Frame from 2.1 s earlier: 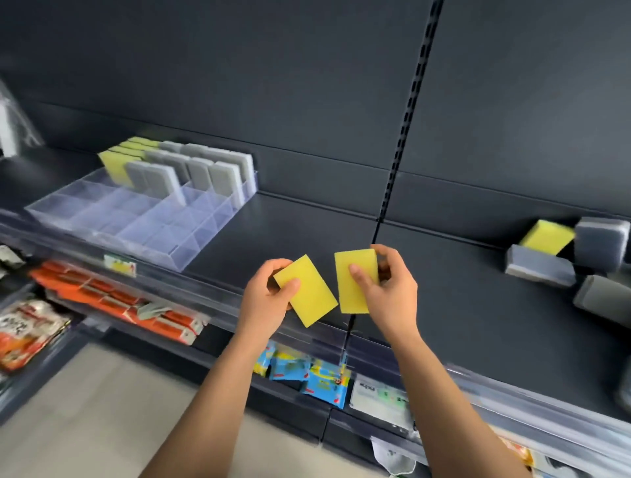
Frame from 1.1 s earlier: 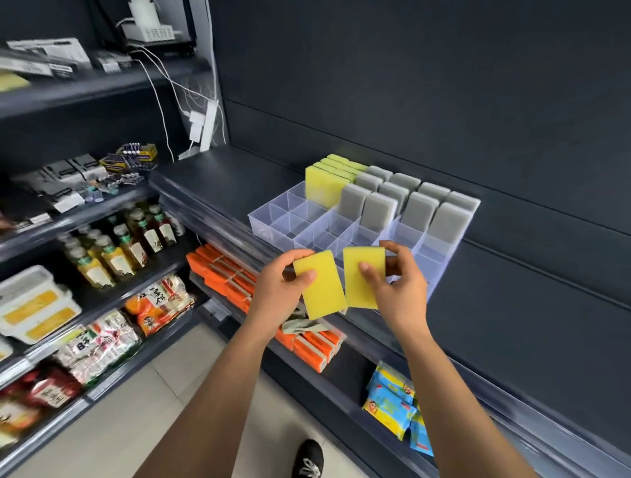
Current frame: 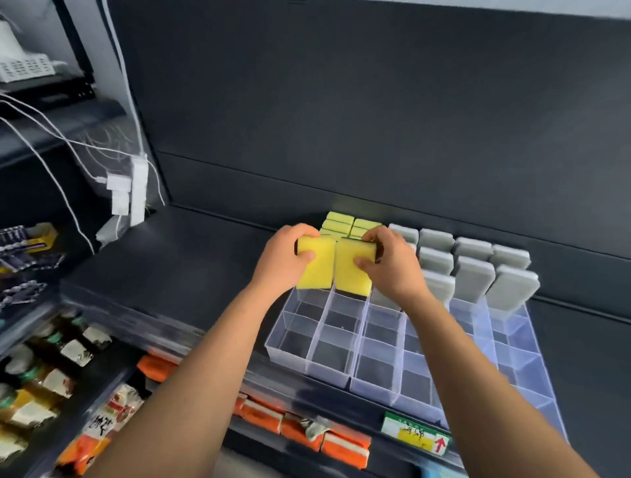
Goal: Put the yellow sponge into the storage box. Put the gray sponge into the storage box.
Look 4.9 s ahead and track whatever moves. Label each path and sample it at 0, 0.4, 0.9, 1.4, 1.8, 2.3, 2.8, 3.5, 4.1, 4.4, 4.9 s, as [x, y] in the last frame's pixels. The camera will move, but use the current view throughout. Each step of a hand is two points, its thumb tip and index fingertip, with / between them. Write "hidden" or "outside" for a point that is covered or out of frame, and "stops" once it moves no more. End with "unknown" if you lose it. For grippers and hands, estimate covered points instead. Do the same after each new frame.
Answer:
yellow sponge: [315, 262] [320, 263] [326, 260] [326, 270] stops
left hand: [311, 251]/[320, 235] [318, 251]/[328, 239] [324, 248]/[333, 240] [319, 268]/[324, 255] [326, 268]/[328, 250] [410, 311]/[429, 293] outside outside outside outside outside
right hand: [356, 258]/[364, 239] [357, 264]/[366, 245] [360, 266]/[367, 248] [359, 275]/[365, 260] [361, 279]/[370, 262] [491, 341]/[507, 322] outside outside outside outside outside

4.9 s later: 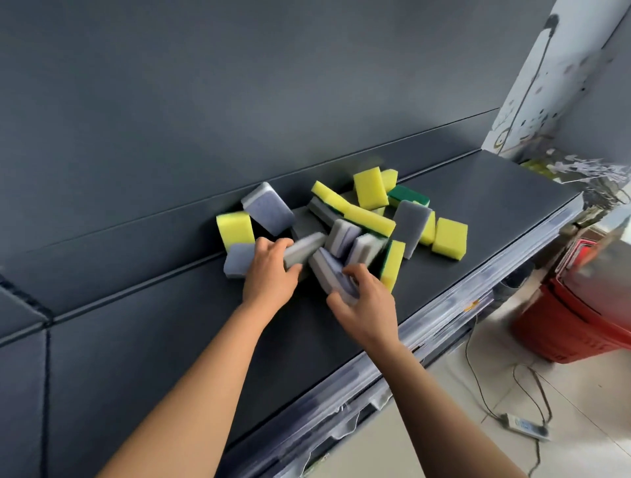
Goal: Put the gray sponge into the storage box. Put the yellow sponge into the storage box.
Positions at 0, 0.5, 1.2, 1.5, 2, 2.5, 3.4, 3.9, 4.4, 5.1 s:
gray sponge: [304, 249] [205, 298] outside hidden hidden hidden outside outside outside hidden
gray sponge: [332, 274] [260, 274] outside outside hidden outside outside outside outside hidden
left hand: [299, 262]/[293, 240] [195, 295]/[190, 280] outside unknown
right hand: [333, 291]/[341, 277] [279, 267]/[285, 251] outside outside unknown

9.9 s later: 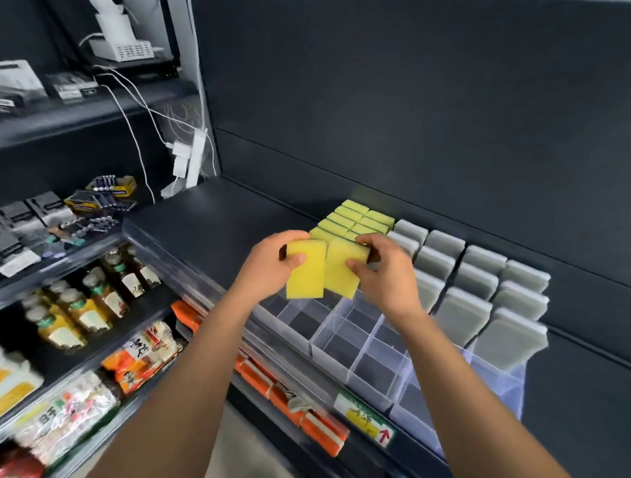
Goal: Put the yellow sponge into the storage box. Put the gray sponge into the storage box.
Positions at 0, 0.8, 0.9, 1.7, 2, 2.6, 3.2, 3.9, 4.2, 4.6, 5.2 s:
yellow sponge: [306, 268] [314, 237] [313, 236] [316, 246] [318, 257] [326, 253] [311, 252] stops
left hand: [302, 254]/[310, 234] [310, 223]/[324, 209] [310, 223]/[324, 210] [312, 237]/[325, 224] [311, 252]/[323, 236] [325, 256]/[333, 241] [487, 402]/[521, 388] outside outside outside outside
right hand: [347, 260]/[355, 238] [355, 250]/[359, 234] [355, 253]/[358, 236] [343, 284]/[352, 268] [342, 276]/[349, 269] [358, 286]/[367, 259] outside outside outside unknown

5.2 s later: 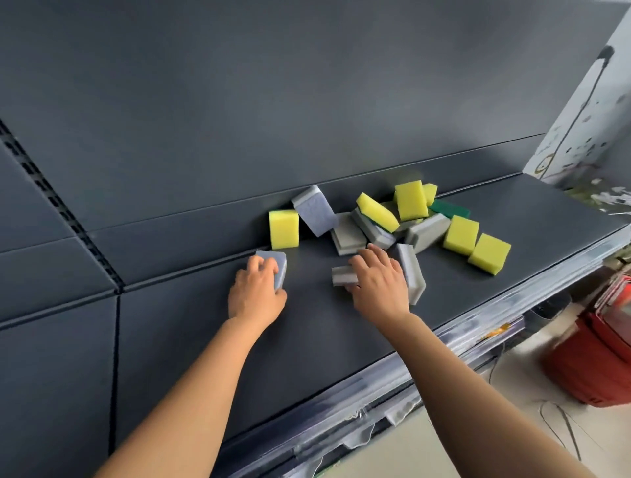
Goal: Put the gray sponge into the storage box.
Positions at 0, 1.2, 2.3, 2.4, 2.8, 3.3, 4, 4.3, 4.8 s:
gray sponge: [272, 268] outside hidden hidden hidden hidden outside outside hidden
gray sponge: [346, 276] [103, 437] hidden hidden outside outside outside outside outside
left hand: [277, 286]/[272, 271] outside unknown
right hand: [353, 287]/[354, 267] [51, 409]/[40, 390] unknown

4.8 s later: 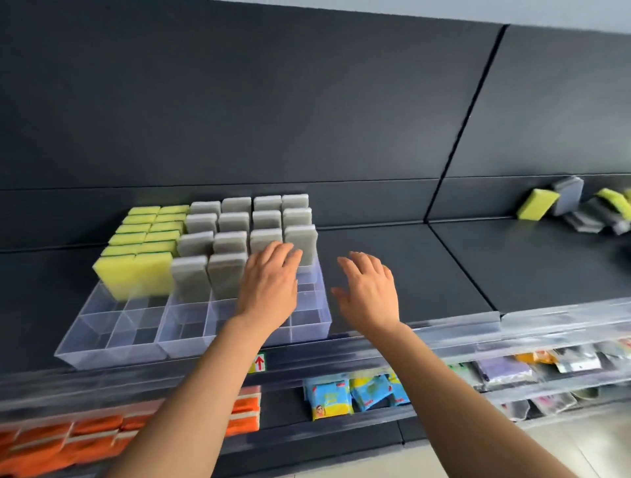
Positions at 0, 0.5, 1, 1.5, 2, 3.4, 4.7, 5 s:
gray sponge: [566, 195] [566, 195] [566, 195] [566, 195] [574, 199] [557, 249] [300, 317] [262, 283]
gray sponge: hidden outside outside outside [630, 249] [584, 238] [344, 275] [311, 255]
left hand: [288, 287]/[294, 257] [439, 311]/[447, 286] [552, 286]/[558, 265] [589, 230]/[592, 213] [568, 203]/[583, 180] [566, 239]/[558, 232] [293, 318]/[278, 304] [253, 277]/[238, 265]
right hand: [336, 294]/[343, 264] [499, 311]/[505, 285] [615, 300]/[623, 278] outside outside [613, 225]/[614, 214] [355, 267]/[354, 250] [321, 248]/[318, 233]

